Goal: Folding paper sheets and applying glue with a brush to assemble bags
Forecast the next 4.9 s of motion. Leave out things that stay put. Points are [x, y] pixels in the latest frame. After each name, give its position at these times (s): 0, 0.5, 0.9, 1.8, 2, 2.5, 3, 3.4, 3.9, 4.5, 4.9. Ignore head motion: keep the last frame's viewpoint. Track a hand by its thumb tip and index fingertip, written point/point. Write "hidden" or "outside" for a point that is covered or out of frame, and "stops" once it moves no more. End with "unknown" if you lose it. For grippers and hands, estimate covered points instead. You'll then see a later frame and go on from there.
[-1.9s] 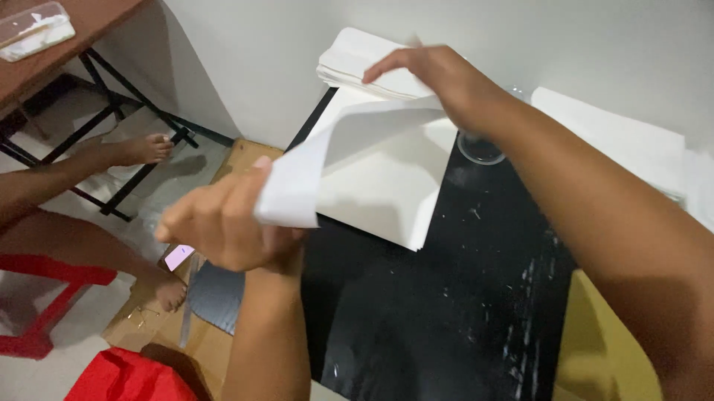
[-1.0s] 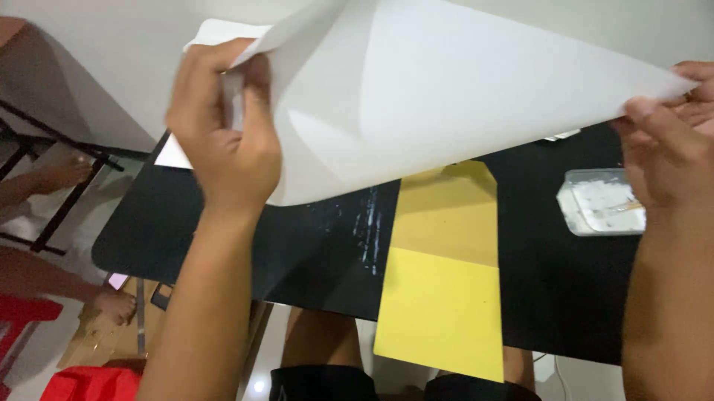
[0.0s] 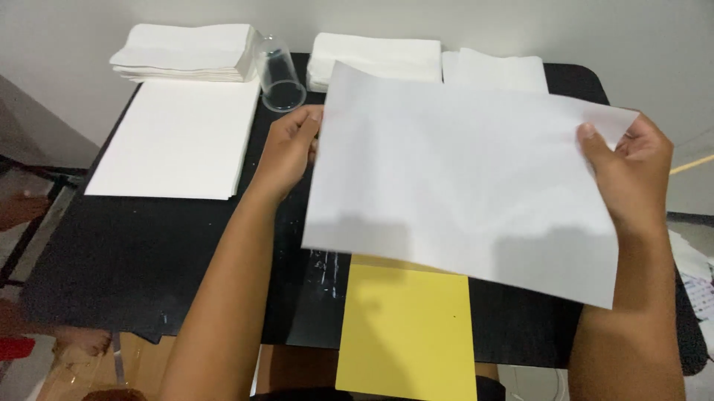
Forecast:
white paper sheet: [469, 178] [512, 152] [499, 187] [446, 233] [451, 236] [449, 229] [453, 230] [456, 232] stops
yellow cardboard template: [408, 284] [410, 275] [355, 347] [370, 297] [374, 287] [380, 270] [387, 266] stops
left hand: [320, 112]/[339, 118] [401, 186]/[382, 182] [331, 216]/[344, 219] [367, 168]/[375, 177] [372, 162]/[380, 168] [362, 161]/[370, 166] [366, 159]/[373, 162] [373, 161]/[381, 164] [373, 161]/[381, 165] [359, 172]/[363, 155] [372, 186]/[374, 142]
right hand: [583, 127]/[592, 122] [627, 122]/[636, 119] [592, 128]/[596, 124] [449, 172]/[454, 136] [443, 191]/[428, 168] [440, 179]/[434, 159] [443, 176]/[436, 157] [448, 174]/[436, 156] [448, 173]/[436, 156] [439, 178]/[437, 156] [439, 180]/[436, 156]

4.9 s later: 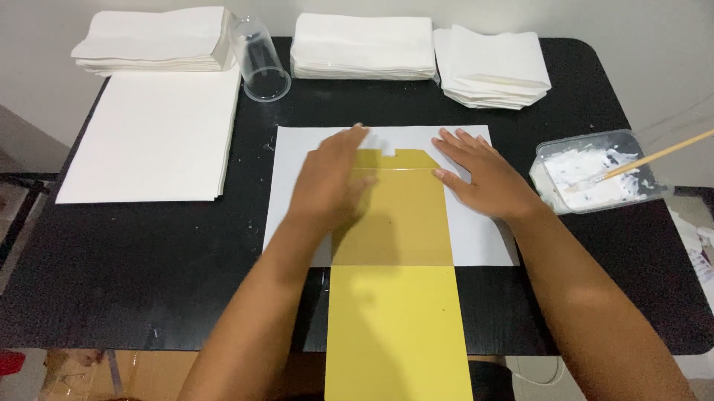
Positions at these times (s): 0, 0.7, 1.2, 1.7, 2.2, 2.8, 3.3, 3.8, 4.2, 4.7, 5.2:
white paper sheet: [460, 221] [458, 214] [458, 201] [458, 198] [304, 194] [404, 220] [401, 195] [401, 195] [401, 193] [403, 193] [319, 197]
left hand: [367, 180]/[366, 134] [410, 217]/[402, 170] [407, 217]/[402, 170] [409, 217]/[402, 171] [405, 214]/[401, 169] [401, 199]/[396, 155] [395, 206]/[390, 163] [390, 205]/[385, 159] [390, 203]/[382, 157] [387, 203]/[386, 154] [438, 206]/[448, 172]
right hand: [437, 170]/[432, 144] [456, 162]/[473, 133] [470, 158]/[505, 119] [485, 156]/[496, 117] [420, 165]/[416, 119] [413, 165]/[406, 128] [416, 164]/[422, 134] [422, 172]/[428, 140] [427, 289]/[441, 241] [429, 291]/[437, 248] [433, 291]/[439, 248]

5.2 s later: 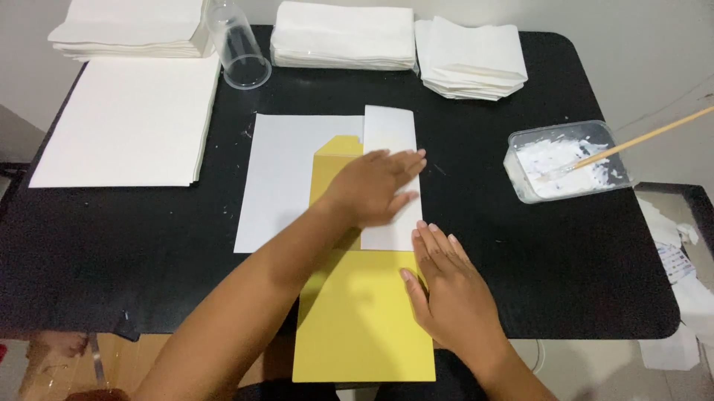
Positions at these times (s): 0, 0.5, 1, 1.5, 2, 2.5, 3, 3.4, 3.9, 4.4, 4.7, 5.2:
white paper sheet: [296, 184] [379, 197] [373, 177] [364, 177] [372, 193] [373, 194] [289, 189] [291, 190] [296, 188] [300, 185] [358, 194] [366, 193]
yellow cardboard template: [361, 258] [361, 258] [363, 283] [360, 281] [363, 263] stops
left hand: [415, 195]/[426, 161] [423, 153]/[420, 113] [391, 241]/[396, 196] [389, 241]/[393, 200] [332, 171]/[328, 158] [289, 149]/[268, 127] [266, 122]/[259, 103] [265, 125]/[246, 107] [270, 155]/[258, 145] [290, 127]/[294, 137] [339, 131]/[344, 144] [362, 179]/[371, 167]
right hand: [405, 276]/[412, 235] [405, 276]/[413, 234] [412, 263]/[413, 237] [371, 145]/[372, 123] [363, 145]/[367, 120] [364, 145]/[367, 121] [366, 145]/[368, 121] [366, 145]/[368, 121] [366, 145]/[369, 122] [365, 145]/[368, 121] [364, 146]/[368, 121] [374, 147]/[371, 120]

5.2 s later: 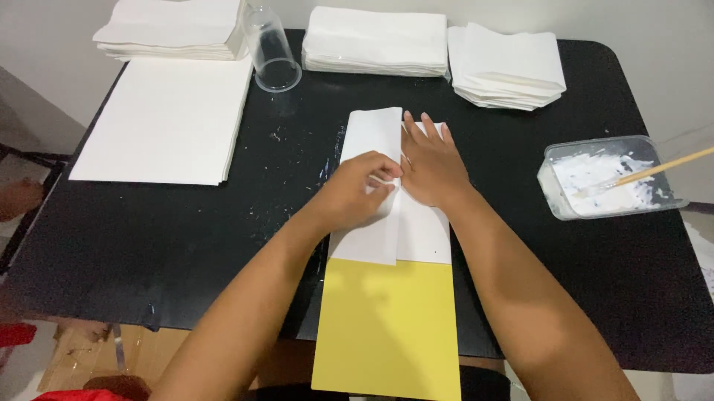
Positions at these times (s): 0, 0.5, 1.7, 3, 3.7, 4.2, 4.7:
white paper sheet: [390, 198] [394, 190] [386, 196] [397, 218] [393, 211] [389, 195] [397, 194]
left hand: [389, 184]/[398, 173] [394, 192]/[391, 156] [385, 179]/[355, 156] [321, 145]/[307, 119] [339, 150]/[324, 117] [386, 158]/[378, 141] [395, 186]/[392, 154]
right hand: [400, 152]/[399, 125] [438, 119]/[418, 117] [399, 136]/[381, 127] [360, 164]/[358, 148] [374, 147]/[360, 134] [402, 125]/[389, 119] [429, 114]/[414, 98]

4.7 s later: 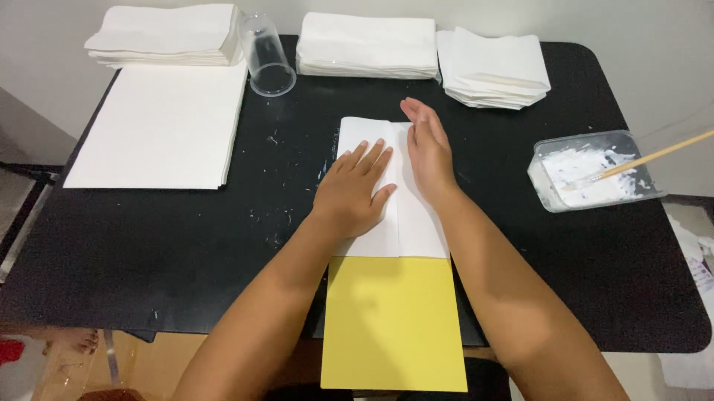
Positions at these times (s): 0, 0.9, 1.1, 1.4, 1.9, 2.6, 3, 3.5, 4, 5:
white paper sheet: [396, 192] [394, 196] [392, 196] [388, 195] [389, 189] [385, 189] [390, 187] [426, 206] [431, 207] [426, 203]
yellow cardboard template: [392, 274] [392, 274] [392, 274] [392, 274] [392, 274] [392, 274] [401, 276] [436, 297] [430, 301] [430, 301]
left hand: [394, 184]/[390, 153] [401, 181]/[389, 145] [403, 181]/[389, 146] [398, 189]/[387, 149] [395, 195]/[379, 157] [406, 190]/[385, 141] [412, 190]/[388, 141] [451, 208]/[422, 155] [452, 211]/[427, 159] [431, 176]/[413, 139]
right hand: [425, 113]/[409, 99] [415, 112]/[403, 100] [406, 113]/[391, 106] [352, 147]/[340, 139] [331, 138]/[332, 128] [432, 307]/[463, 306] [451, 356]/[468, 314] [495, 381]/[517, 339] [506, 338]/[515, 306] [441, 293]/[434, 258]

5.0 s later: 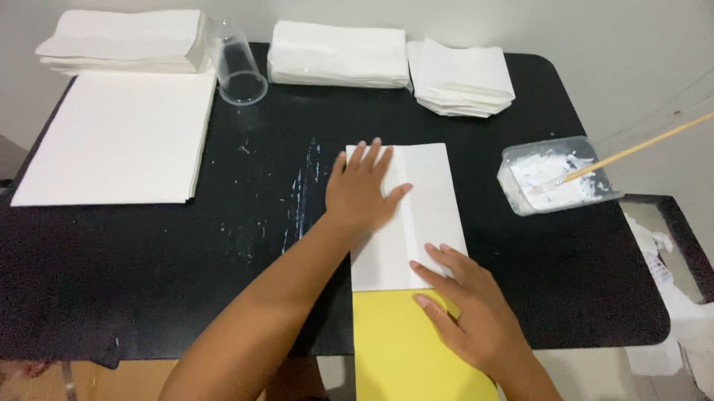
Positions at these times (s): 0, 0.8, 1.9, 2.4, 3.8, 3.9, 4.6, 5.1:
white paper sheet: [404, 215] [405, 216] [405, 220] [406, 221] [411, 224] [411, 223] [420, 229] [421, 231]
left hand: [408, 188]/[389, 151] [386, 180]/[377, 138] [418, 238]/[411, 186] [378, 217]/[360, 167] [402, 309]/[376, 252] [417, 291]/[374, 229] [348, 283]/[367, 239] [428, 318]/[427, 289]
right hand: [421, 306]/[413, 270] [423, 302]/[412, 271] [423, 301]/[417, 266] [423, 301]/[417, 266] [425, 301]/[432, 249] [422, 302]/[436, 245] [426, 306]/[439, 248] [447, 302]/[437, 255]

